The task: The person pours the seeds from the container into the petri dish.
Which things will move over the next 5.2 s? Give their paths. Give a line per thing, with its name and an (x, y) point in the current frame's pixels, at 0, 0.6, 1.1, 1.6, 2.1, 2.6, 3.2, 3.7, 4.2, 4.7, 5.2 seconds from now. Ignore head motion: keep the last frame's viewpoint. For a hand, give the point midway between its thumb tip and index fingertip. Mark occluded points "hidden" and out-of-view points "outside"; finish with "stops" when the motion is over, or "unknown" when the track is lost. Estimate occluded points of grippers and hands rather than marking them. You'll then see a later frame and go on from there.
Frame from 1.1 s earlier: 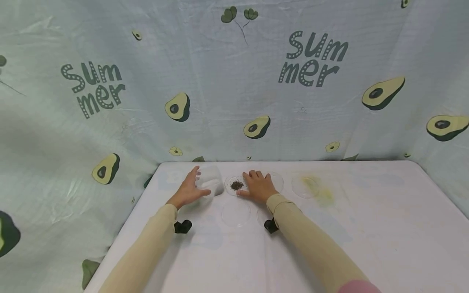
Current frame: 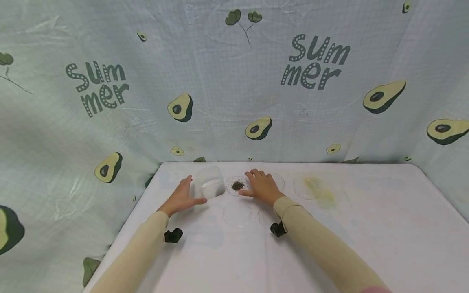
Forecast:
clear petri dish lid: (237, 214) (237, 214) (237, 214) (237, 214) (237, 214) (237, 214) (238, 212) (239, 208) (241, 205) (242, 200) (241, 196)
left hand: (195, 187) (193, 193) (193, 194) (194, 190) (197, 183) (201, 179) (202, 177) (204, 175) unknown
right hand: (239, 184) (236, 190) (232, 200) (229, 212) (230, 216) (230, 216) (231, 210) (233, 207) (235, 205) (236, 199) (236, 195)

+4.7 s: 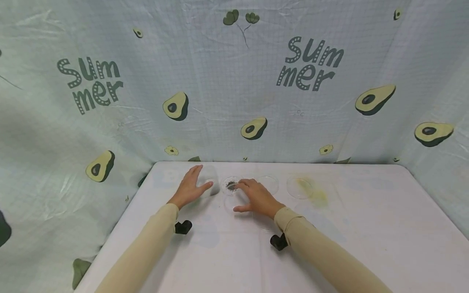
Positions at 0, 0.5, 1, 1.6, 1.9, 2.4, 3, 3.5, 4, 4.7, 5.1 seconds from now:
clear petri dish lid: (237, 200) (237, 196) (234, 194) (234, 191) (233, 190) (233, 188) stops
right hand: (232, 199) (231, 195) (229, 193) (229, 191) (229, 190) (228, 188) (226, 186) (226, 186) (226, 186) (236, 183) (244, 182)

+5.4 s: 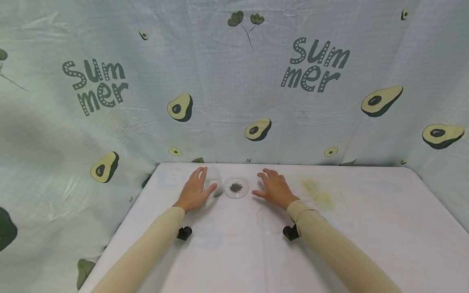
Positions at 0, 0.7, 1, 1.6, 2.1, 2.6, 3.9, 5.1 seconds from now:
right hand: (252, 183) (260, 183) (264, 184) (268, 185) stops

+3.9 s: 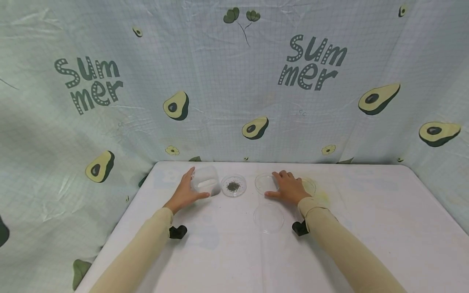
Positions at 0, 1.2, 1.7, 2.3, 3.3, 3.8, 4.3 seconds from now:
clear plastic seed container: (206, 181) (207, 180) (206, 178) (210, 176) (219, 173) (223, 172) (227, 171)
left hand: (199, 180) (200, 180) (200, 178) (205, 175) (214, 171) (217, 170) (223, 169)

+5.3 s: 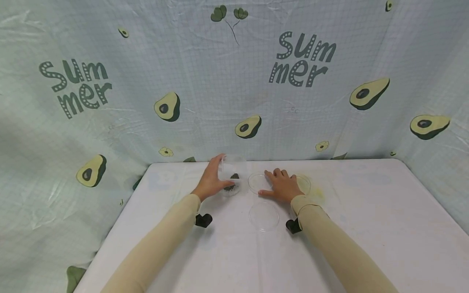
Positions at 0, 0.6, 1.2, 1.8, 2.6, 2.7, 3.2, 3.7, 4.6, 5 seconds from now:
clear plastic seed container: (232, 169) (237, 169) (242, 169) (246, 171) (248, 172) (249, 172) (250, 172) stops
left hand: (226, 168) (231, 168) (236, 166) (240, 167) (243, 168) (244, 168) (245, 167) (247, 167) (250, 166) (250, 166)

